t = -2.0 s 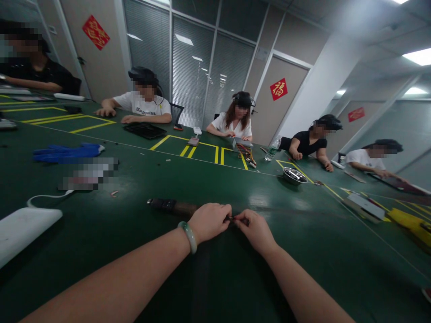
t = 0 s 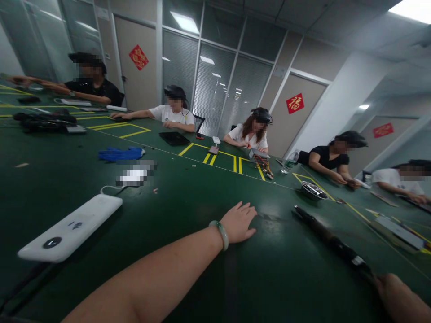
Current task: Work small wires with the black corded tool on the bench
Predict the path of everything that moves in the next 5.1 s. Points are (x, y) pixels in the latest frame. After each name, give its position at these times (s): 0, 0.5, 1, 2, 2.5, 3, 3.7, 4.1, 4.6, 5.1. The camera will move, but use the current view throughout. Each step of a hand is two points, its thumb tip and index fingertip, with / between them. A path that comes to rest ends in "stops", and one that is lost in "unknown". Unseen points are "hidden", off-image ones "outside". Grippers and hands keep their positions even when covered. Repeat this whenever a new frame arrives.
black corded electric screwdriver: hidden hidden (354, 246) (354, 246) (351, 241) (314, 222) (224, 204) (218, 209) (222, 210) (224, 211)
left hand: (258, 231)/(258, 215) (258, 233)/(255, 216) (245, 234)/(255, 218) (249, 236)/(256, 219) (259, 233)/(257, 216) (264, 231)/(263, 209) (254, 226)/(257, 211) (255, 232)/(253, 219) (255, 227)/(255, 223) (258, 228)/(256, 224)

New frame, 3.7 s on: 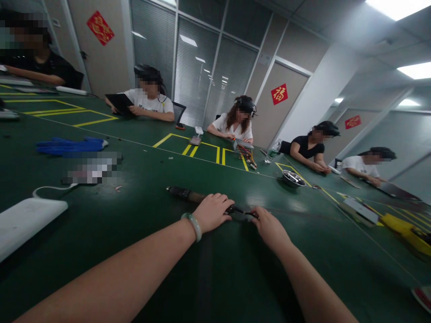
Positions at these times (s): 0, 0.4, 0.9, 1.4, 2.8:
black corded electric screwdriver: (198, 198) (190, 205) (195, 206) stops
left hand: (233, 219)/(236, 203) (232, 225)/(231, 211) (233, 220)/(234, 216) stops
right hand: (253, 219)/(250, 214) (253, 219)/(249, 216) (256, 233)/(259, 235) (248, 218)/(244, 216) (240, 217)/(237, 216)

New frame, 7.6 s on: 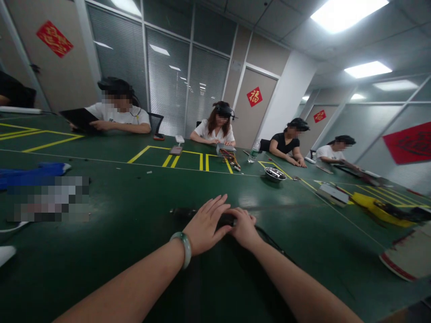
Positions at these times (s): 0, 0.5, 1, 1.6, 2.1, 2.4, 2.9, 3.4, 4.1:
black corded electric screwdriver: (195, 215) (174, 226) stops
left hand: (229, 227)/(231, 207) (223, 219)/(222, 209) (219, 227)/(221, 224) (222, 230)/(221, 227) stops
right hand: (227, 225)/(226, 214) (232, 236)/(234, 223) (245, 227)/(245, 228) (238, 231)/(236, 231) (231, 233)/(231, 234) stops

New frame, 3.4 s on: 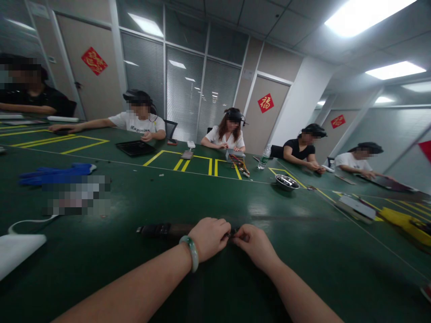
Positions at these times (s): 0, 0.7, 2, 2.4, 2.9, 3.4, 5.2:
black corded electric screwdriver: (182, 231) (182, 231) (184, 231) (183, 231) (183, 231) (181, 231) (321, 243)
right hand: (237, 241)/(238, 241) (236, 239)/(237, 240) (237, 239)/(238, 241) (238, 240)/(239, 242) (237, 237)/(235, 238) (236, 232)/(233, 233) (195, 249)/(188, 229)

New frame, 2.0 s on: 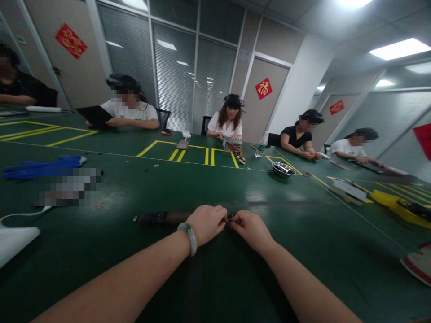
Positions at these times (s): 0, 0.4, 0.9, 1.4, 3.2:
black corded electric screwdriver: (179, 218) (178, 218) (179, 218) (176, 218) (314, 224)
right hand: (233, 224)/(234, 226) (234, 225)/(235, 226) (233, 222)/(231, 223) (232, 218)/(229, 219) (191, 235)/(184, 216)

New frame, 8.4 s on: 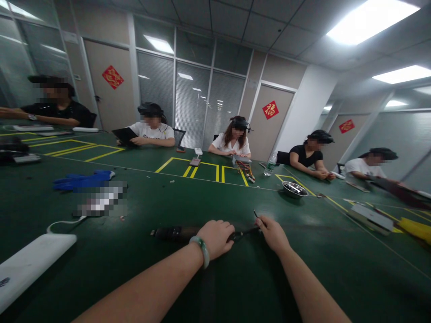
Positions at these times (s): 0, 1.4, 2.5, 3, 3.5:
black corded electric screwdriver: (190, 233) (204, 233) (199, 235) (200, 235) (195, 235)
right hand: (260, 220)/(258, 225) (248, 242)/(246, 240) (243, 241)/(241, 240) (243, 238)/(241, 237) (243, 234)/(238, 234)

